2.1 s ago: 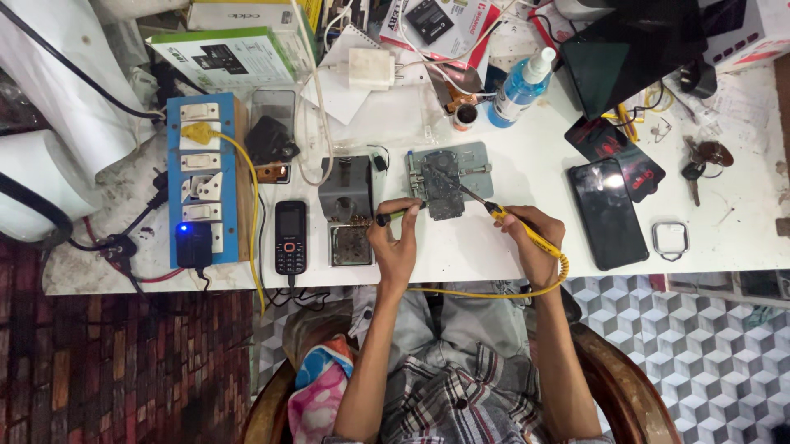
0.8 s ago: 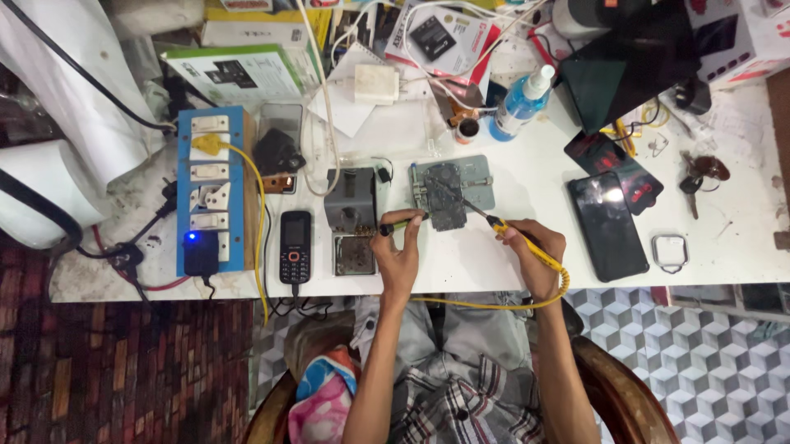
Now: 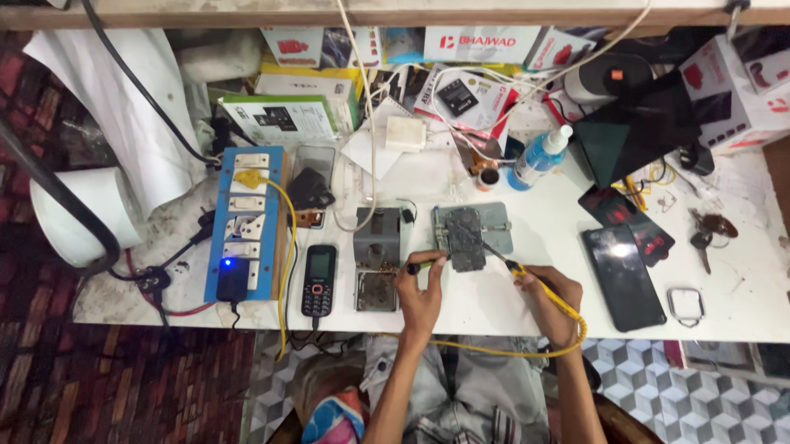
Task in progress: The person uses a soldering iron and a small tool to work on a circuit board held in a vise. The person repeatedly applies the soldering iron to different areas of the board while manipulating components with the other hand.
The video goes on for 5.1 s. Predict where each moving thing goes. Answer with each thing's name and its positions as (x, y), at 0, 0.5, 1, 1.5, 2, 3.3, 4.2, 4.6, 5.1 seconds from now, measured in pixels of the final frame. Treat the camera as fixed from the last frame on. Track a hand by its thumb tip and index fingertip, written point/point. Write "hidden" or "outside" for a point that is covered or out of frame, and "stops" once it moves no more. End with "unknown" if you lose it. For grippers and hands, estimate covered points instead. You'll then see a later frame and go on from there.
yellow soldering iron: (522, 275) (522, 271) (533, 256) stops
right hand: (527, 276)/(524, 270) (528, 270)/(520, 265) (544, 256)/(529, 253) stops

